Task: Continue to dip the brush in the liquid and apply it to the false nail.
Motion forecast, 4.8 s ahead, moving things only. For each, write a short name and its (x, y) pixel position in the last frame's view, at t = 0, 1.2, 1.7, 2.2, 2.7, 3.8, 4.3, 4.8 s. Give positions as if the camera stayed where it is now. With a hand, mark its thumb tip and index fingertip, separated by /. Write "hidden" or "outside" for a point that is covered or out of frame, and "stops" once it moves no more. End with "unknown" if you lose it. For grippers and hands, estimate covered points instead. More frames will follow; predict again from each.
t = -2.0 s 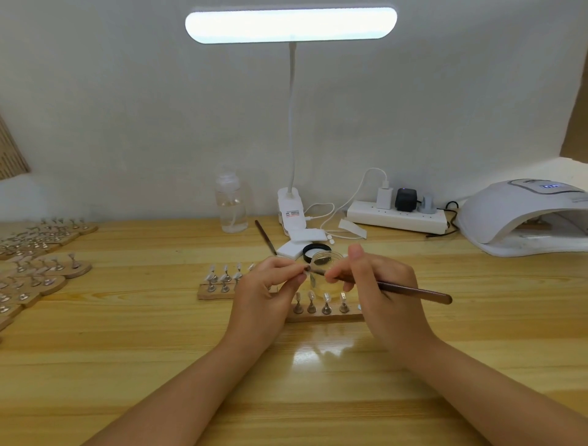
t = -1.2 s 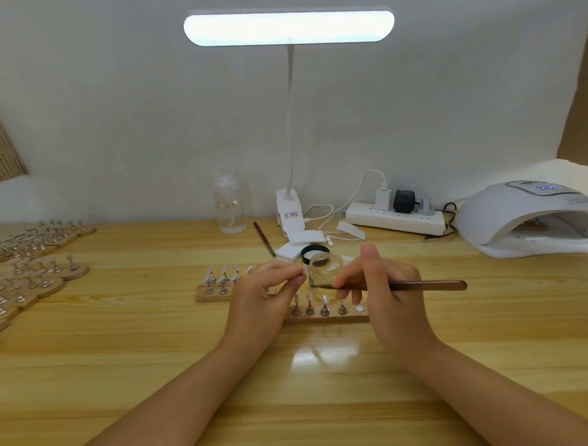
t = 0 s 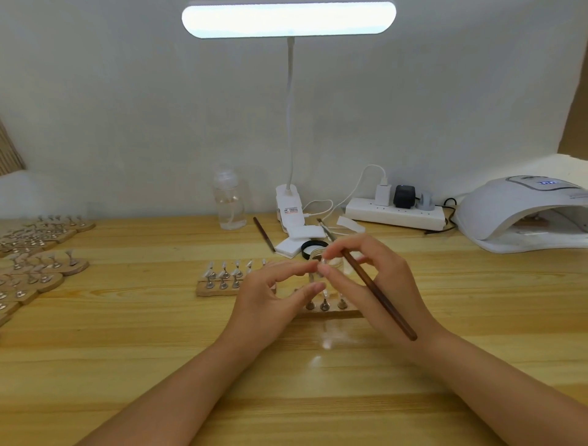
brown nail brush: (369, 281) (443, 304) (416, 319) (421, 314) (442, 305) (404, 295) (419, 296) (413, 313)
wooden nail holder strip: (323, 311) (324, 300) (325, 300) (323, 299) (324, 299) (329, 301) stops
metal stand with false nail: (317, 267) (360, 290) stops
metal stand with false nail: (342, 302) (342, 302) (342, 302) (342, 302) (342, 302) (355, 320) (342, 280) (335, 270)
left hand: (328, 288)/(328, 261) (315, 306)/(318, 283) (315, 306)/(315, 289) (314, 305)/(314, 289) (312, 305)/(314, 290) (362, 310)/(367, 299) (339, 285)/(348, 282) (332, 273)/(342, 269)
right hand: (317, 264)/(321, 250) (394, 262)/(376, 293) (363, 279)/(351, 312) (373, 277)/(362, 311) (396, 264)/(379, 301) (363, 288)/(363, 278) (370, 270)/(371, 280) (370, 266)/(349, 286)

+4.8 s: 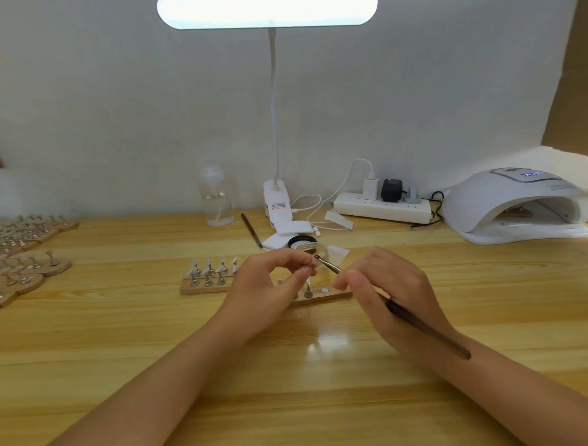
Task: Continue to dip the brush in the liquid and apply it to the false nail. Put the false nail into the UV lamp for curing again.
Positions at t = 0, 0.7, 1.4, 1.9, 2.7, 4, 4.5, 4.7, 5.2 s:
brown nail brush: (392, 306) (385, 285) (367, 288) (359, 294) (341, 277) stops
wooden nail holder strip: (311, 296) (311, 296) (309, 296) (308, 296) (309, 281) (487, 222) (526, 229) (514, 224) (509, 222)
wooden nail holder strip: (514, 214) (514, 214) (514, 214) (514, 214) (514, 214) (514, 214) (514, 214) (514, 214) (530, 219)
metal stand with false nail: (341, 285) (341, 285) hidden hidden (343, 267) (529, 216) (566, 227) (553, 222) (547, 220)
metal stand with false nail: (310, 265) (315, 263) (326, 274) (323, 285) (325, 270) (517, 209) (555, 217) (544, 212) (537, 210)
left hand: (315, 268)/(324, 264) (318, 270)/(330, 263) (313, 305)/(305, 257) (305, 303)/(304, 268) (300, 293)/(295, 262) (478, 213)/(446, 193) (498, 227)/(496, 217) (486, 225)/(485, 214) (483, 222)/(484, 215)
right hand: (349, 259)/(331, 281) (333, 266)/(334, 252) (324, 277)/(326, 263) (322, 286)/(323, 271) (357, 272)/(336, 242) (523, 231)/(523, 214) (559, 238)/(560, 220) (548, 220)/(535, 213) (527, 212)/(527, 216)

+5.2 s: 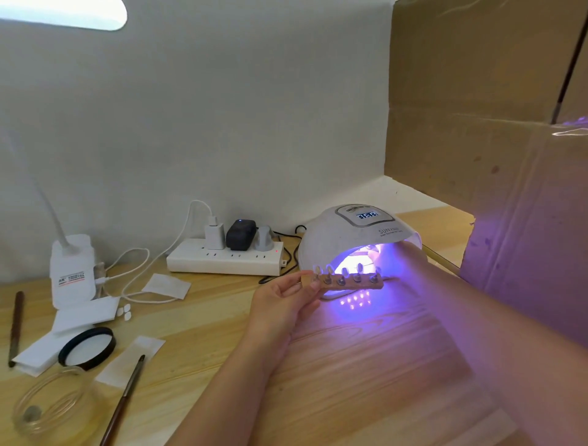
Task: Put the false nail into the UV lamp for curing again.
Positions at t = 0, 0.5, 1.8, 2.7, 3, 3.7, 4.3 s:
wooden nail holder strip: (343, 281) (343, 283) (342, 282) (341, 283) (343, 282) (367, 289) (371, 259)
wooden nail holder strip: (372, 262) (384, 268) (433, 256) (458, 254) stops
metal stand with false nail: (376, 276) (376, 278) (376, 278) (375, 279) (376, 279) (403, 287) hidden
metal stand with false nail: (358, 276) (358, 277) (359, 277) (358, 278) (359, 278) (384, 284) hidden
left hand: (320, 282)/(320, 274) (320, 282)/(320, 273) (320, 279)/(318, 267) (320, 280)/(317, 268) (321, 279)/(318, 267) (336, 285)/(326, 267) (315, 290)/(316, 253)
right hand: (374, 247)/(376, 249) (397, 268)/(402, 266) (432, 260)/(451, 276) (439, 252)/(444, 269) (416, 270)/(413, 268) (393, 300)/(391, 285) (374, 259)/(378, 263)

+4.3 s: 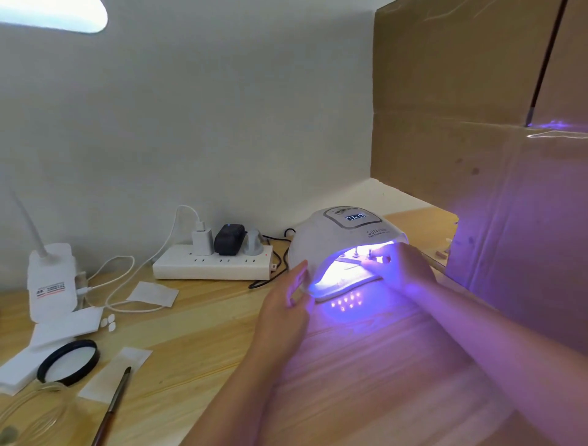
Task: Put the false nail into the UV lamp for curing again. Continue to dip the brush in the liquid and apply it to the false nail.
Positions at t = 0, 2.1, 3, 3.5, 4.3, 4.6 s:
brown nail brush: (110, 412) (110, 412) outside (106, 318) (127, 314) (85, 323)
wooden nail holder strip: (360, 260) (345, 263) stops
left hand: (305, 293)/(305, 256) (204, 289)/(220, 253) outside outside outside outside
right hand: (363, 260)/(366, 264) (247, 226)/(221, 241) (74, 442)/(77, 435) (84, 328)/(38, 313) (32, 299)/(56, 352) outside/(37, 356)

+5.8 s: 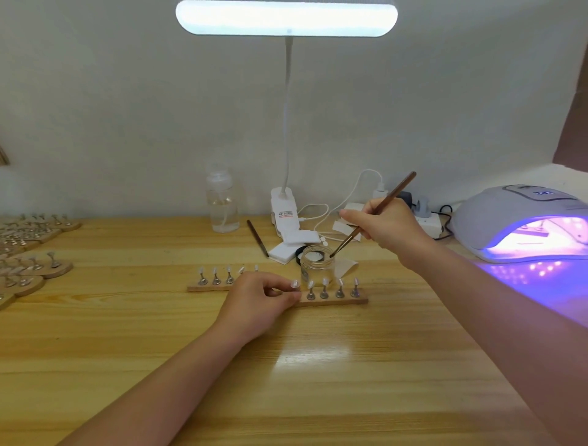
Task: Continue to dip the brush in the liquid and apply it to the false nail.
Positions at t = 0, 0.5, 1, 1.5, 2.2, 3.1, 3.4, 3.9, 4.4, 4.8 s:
brown nail brush: (372, 215) (391, 235) (375, 307) (378, 310) (371, 309) (382, 311) (379, 310) (381, 307) (372, 305) (367, 309)
right hand: (340, 207)/(359, 224) (354, 204)/(355, 225) (342, 267)/(320, 293) (342, 270)/(320, 301) (336, 270)/(317, 298) (343, 268)/(323, 298) (340, 268)/(320, 295) (342, 270)/(322, 302) (341, 266)/(317, 287) (325, 271)/(312, 297)

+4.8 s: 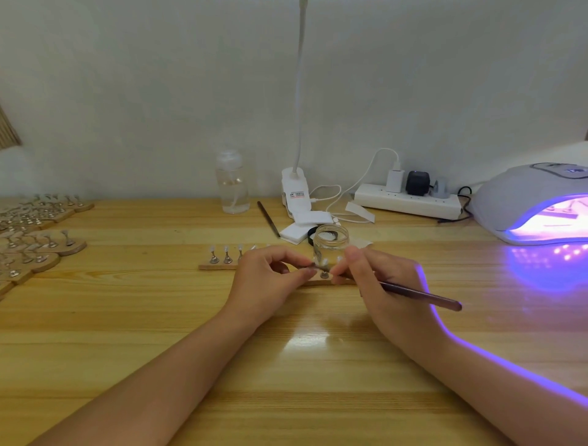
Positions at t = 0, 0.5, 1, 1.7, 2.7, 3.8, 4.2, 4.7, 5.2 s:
right hand: (342, 247)/(328, 274) (349, 245)/(328, 270) (350, 247)/(331, 272) (333, 246)/(331, 269) (355, 243)/(331, 270) (348, 239)/(332, 268) (356, 242)/(334, 276) (346, 241)/(329, 275) (346, 242)/(329, 269)

